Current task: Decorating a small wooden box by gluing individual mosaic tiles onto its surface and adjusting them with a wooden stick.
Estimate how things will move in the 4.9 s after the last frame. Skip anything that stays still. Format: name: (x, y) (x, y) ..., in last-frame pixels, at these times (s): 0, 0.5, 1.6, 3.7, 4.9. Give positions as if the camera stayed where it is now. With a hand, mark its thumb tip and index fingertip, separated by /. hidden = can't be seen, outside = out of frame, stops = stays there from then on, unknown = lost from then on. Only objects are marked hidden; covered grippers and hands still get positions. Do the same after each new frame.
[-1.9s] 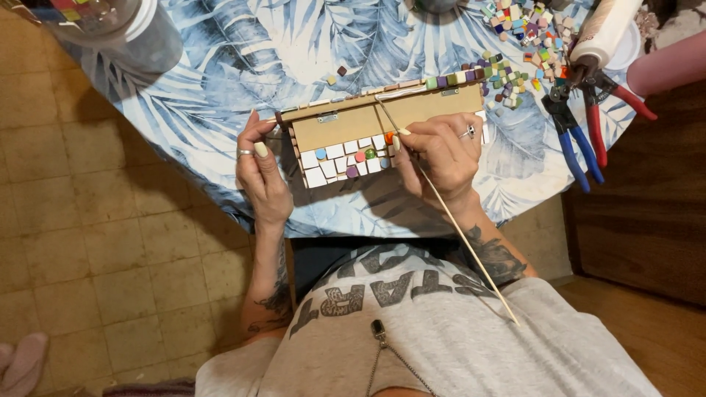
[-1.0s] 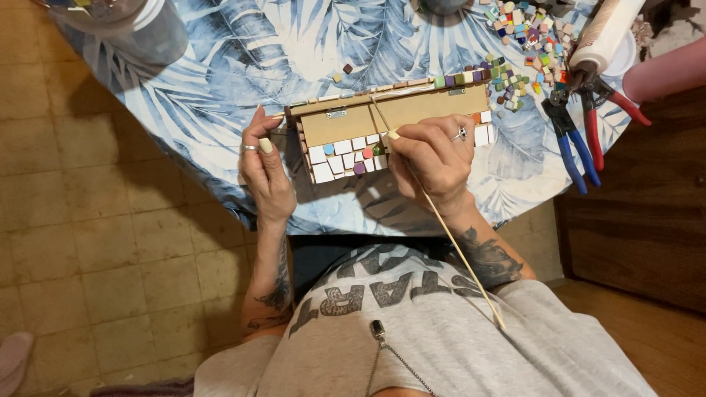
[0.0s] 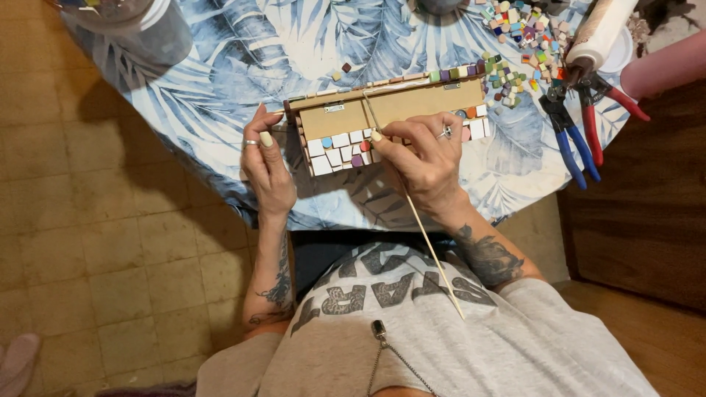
long thin wooden stick: (414, 207) hidden hidden (465, 27) (465, 27)
left hand: (260, 137)/(278, 118) (260, 138)/(277, 120) outside outside outside
right hand: (378, 141)/(377, 149) (494, 103)/(481, 102) outside outside unknown

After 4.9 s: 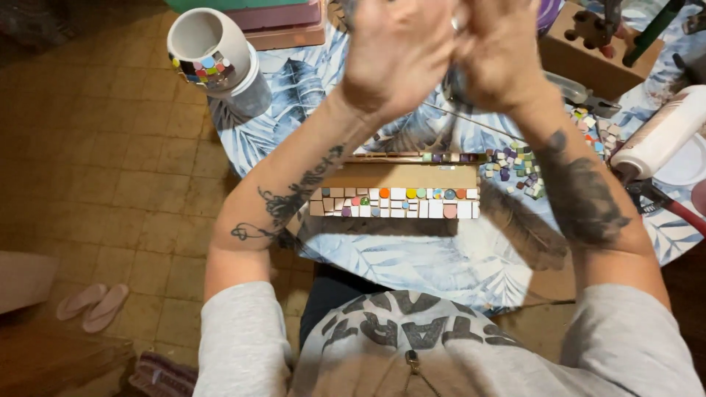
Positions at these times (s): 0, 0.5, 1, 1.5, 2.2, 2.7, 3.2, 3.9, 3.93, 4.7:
left hand: outside (542, 43)/(555, 42) (566, 52)/(508, 57) (493, 79)/(515, 66) (405, 165)/(405, 142) (432, 163)/(424, 147) (433, 155)/(425, 146) (430, 164)/(424, 146) (430, 165)/(424, 145) (408, 167)/(388, 175)

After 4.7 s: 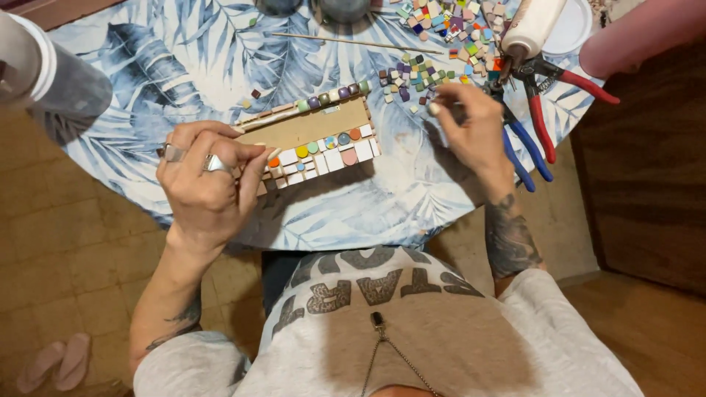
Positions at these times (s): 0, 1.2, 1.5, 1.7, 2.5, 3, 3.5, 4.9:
small pale cream mosaic tile: hidden hidden (414, 78) (409, 84) (405, 68) (287, 144) hidden (314, 71)
left hand: (264, 141)/(246, 158) (255, 163)/(227, 180) (254, 162)/(228, 179) (233, 208)/(231, 207) (39, 226)/outside (310, 164)/(313, 148) (299, 140)/(298, 113) (275, 130)/(270, 93)
right hand: (436, 104)/(436, 91) (434, 74)/(426, 47) (418, 77)/(416, 64) (411, 83)/(413, 72) (408, 70)/(412, 57) (291, 163)/(295, 158) (296, 113)/(293, 113) (317, 71)/(318, 60)

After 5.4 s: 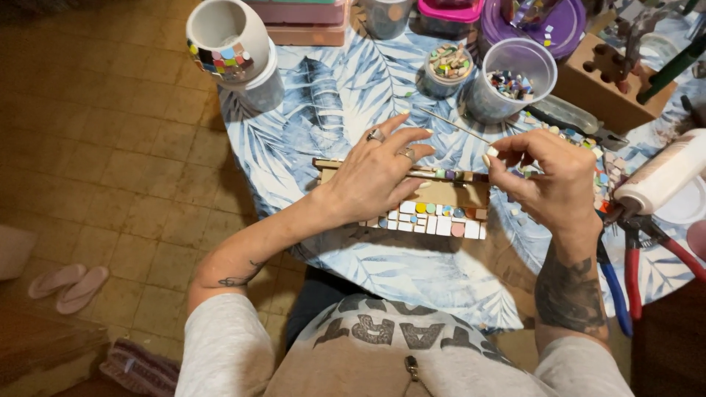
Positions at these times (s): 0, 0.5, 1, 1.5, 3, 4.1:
small pale cream mosaic tile: (490, 154) (454, 168) (430, 175) (430, 174) (427, 174) (436, 171)
left hand: (417, 182)/(429, 152) (415, 186)/(419, 149) (413, 190)/(413, 157) (414, 191)/(414, 161) (414, 197)/(417, 163) (419, 200)/(423, 175)
right hand: (491, 152)/(498, 154) (456, 169)/(460, 162) (432, 176)/(438, 173) (429, 177)/(437, 171) (426, 176)/(432, 170) (434, 187)/(439, 159)

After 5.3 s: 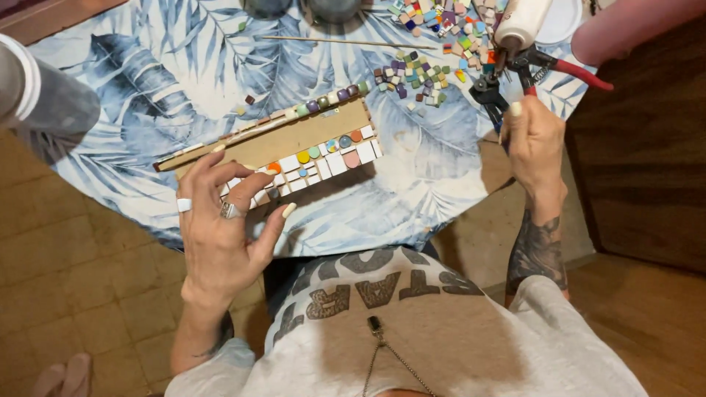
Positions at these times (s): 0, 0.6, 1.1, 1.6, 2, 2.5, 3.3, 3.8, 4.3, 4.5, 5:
small green mosaic tile: hidden hidden hidden (343, 102) (279, 126) (266, 126) (270, 122) stops
left hand: (283, 203)/(266, 175) (263, 209)/(244, 185) (267, 212)/(252, 191) (268, 201)/(247, 183) (257, 196)/(237, 175) (278, 183)/(248, 147) (292, 171)/(255, 127) stops
right hand: (516, 107)/(510, 132) (451, 79)/(438, 64) (418, 80)/(427, 81) (341, 112)/(343, 93) (278, 128)/(281, 115) (265, 129)/(267, 114) (271, 129)/(271, 112) (272, 128)/(269, 105) (271, 128)/(272, 113) stops

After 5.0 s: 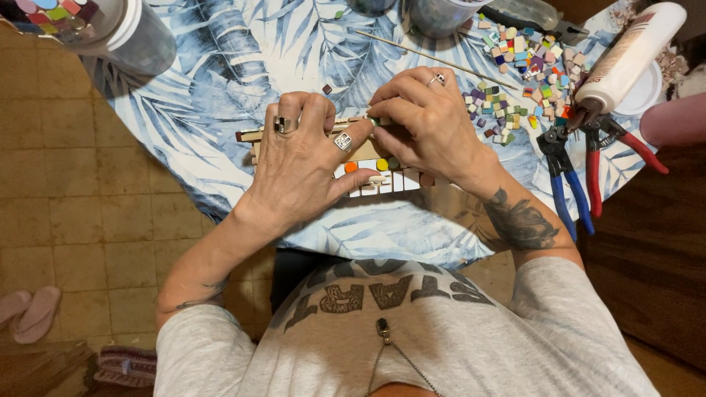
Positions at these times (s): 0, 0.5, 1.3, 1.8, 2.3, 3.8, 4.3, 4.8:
right hand: (369, 127)/(375, 112) (371, 131)/(374, 115) (375, 130)/(384, 114) (374, 134)/(383, 109) (367, 135)/(375, 111) (372, 139)/(374, 102) (445, 105)/(464, 81) (451, 107)/(468, 84)

